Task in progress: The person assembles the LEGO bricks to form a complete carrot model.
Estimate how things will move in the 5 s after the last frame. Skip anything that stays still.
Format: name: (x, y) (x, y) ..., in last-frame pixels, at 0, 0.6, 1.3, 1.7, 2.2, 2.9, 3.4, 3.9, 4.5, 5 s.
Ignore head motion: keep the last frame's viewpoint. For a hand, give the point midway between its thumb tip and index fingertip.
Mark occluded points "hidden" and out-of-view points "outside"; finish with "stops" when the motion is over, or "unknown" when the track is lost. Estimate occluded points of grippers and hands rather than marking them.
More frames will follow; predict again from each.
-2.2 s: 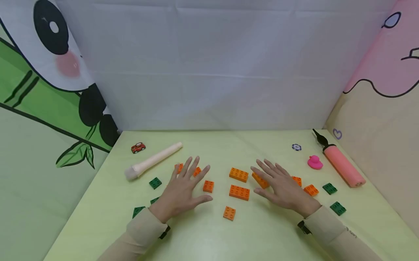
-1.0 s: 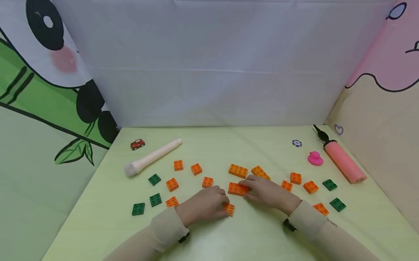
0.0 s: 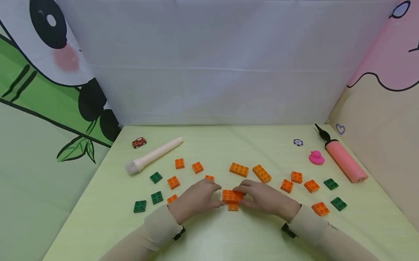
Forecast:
long light orange brick: (262, 173) (262, 173) (262, 173) (262, 173) (260, 173) (263, 174) (252, 192) (246, 198) stops
left hand: (217, 198) (222, 203) stops
right hand: (230, 197) (232, 203) (231, 201) (231, 201) (252, 173) (256, 175) (246, 194) (241, 200) stops

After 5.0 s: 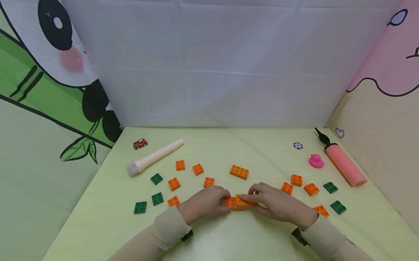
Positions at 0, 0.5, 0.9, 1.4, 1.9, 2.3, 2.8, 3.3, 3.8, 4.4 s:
long light orange brick: (240, 172) (240, 172) (241, 173) (238, 177) (222, 198) (225, 201) stops
left hand: (224, 205) (231, 186) (236, 172) (231, 175) (218, 197) (221, 200) stops
right hand: (240, 202) (242, 200) (242, 200) (242, 201) (241, 200) (241, 200) (241, 199) (240, 199) (262, 195) (309, 210)

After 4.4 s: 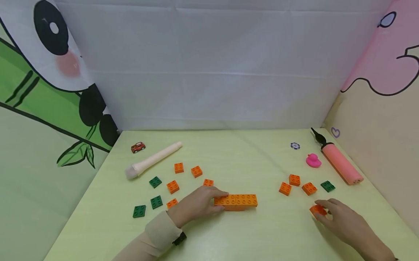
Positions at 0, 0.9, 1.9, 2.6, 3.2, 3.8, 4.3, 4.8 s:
small orange square brick: (318, 210) (271, 195) (253, 197) stops
small orange square brick: (285, 188) (285, 188) (285, 188) (285, 188) (285, 188) (285, 188) (280, 185) (251, 187)
right hand: (307, 209) (264, 197) (244, 197) (245, 197) (253, 192) (277, 189) (272, 185) (245, 188)

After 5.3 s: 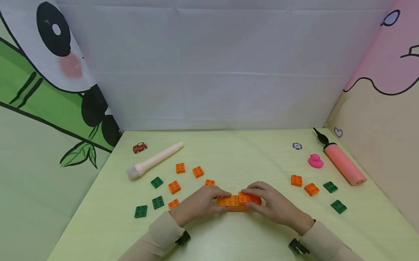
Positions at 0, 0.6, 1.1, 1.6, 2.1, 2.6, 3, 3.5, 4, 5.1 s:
small orange square brick: (173, 204) (173, 204) (173, 204) (173, 204) (175, 205) (176, 205) (203, 195) (232, 198) stops
left hand: (224, 201) (224, 201) (224, 201) (222, 201) (176, 204) (174, 206) (201, 194) (229, 197) stops
right hand: (237, 199) (237, 199) (238, 199) (248, 198) stops

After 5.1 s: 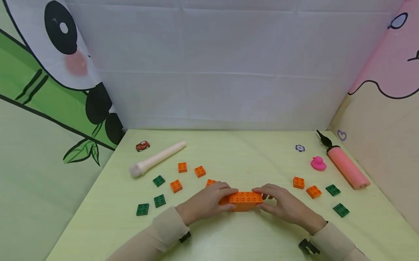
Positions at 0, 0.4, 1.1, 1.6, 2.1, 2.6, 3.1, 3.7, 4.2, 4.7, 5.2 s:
small orange square brick: (211, 182) (211, 182) (211, 186) (217, 188) (223, 196) stops
left hand: (231, 198) (212, 182) (207, 185) (213, 189) (219, 196) stops

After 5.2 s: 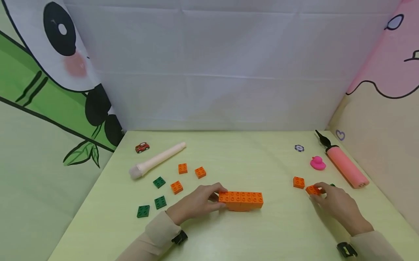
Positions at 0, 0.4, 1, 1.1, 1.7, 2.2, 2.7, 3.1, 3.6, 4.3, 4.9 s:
small orange square brick: (313, 191) (312, 187) (260, 192) (256, 194) (253, 195) stops
small orange square brick: (299, 182) (299, 182) (299, 182) (299, 182) (299, 182) (299, 182) (299, 182) (299, 182) (299, 182) (301, 184) (258, 182)
right hand: (306, 192) (303, 187) (255, 193) (251, 194) (248, 197) (248, 197) (250, 195) (281, 179) (293, 184) (295, 184) (254, 183)

